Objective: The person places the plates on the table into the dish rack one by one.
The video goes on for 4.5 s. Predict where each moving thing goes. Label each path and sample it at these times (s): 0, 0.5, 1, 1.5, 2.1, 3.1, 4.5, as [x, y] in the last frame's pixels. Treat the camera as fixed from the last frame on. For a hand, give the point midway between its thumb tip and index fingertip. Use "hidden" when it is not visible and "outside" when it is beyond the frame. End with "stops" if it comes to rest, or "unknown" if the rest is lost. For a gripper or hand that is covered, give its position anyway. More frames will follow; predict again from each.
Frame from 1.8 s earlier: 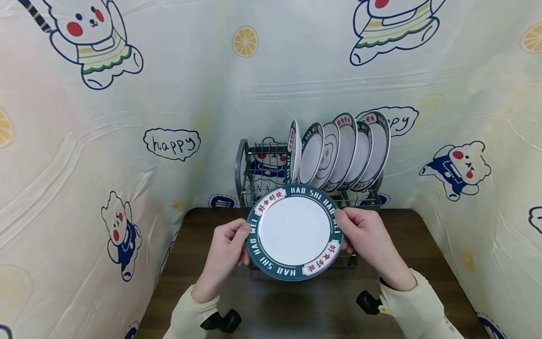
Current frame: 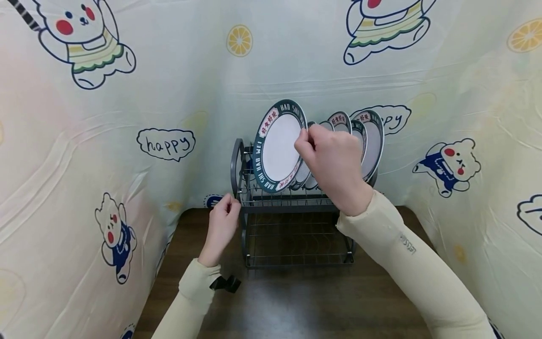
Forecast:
right hand: [302, 143] [290, 137] [279, 141] [275, 138] [273, 145] [272, 147] [308, 175]

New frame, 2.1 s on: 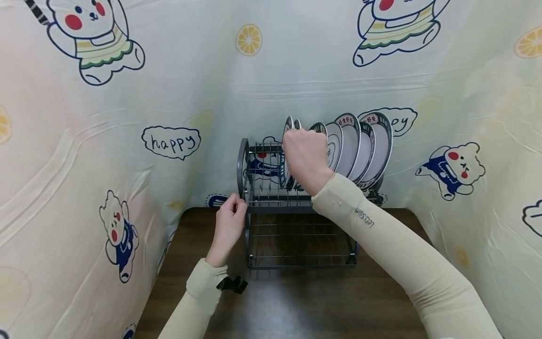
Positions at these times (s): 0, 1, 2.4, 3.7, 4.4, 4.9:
right hand: [282, 145] [281, 147] [318, 176] [342, 240] [344, 255] [339, 258]

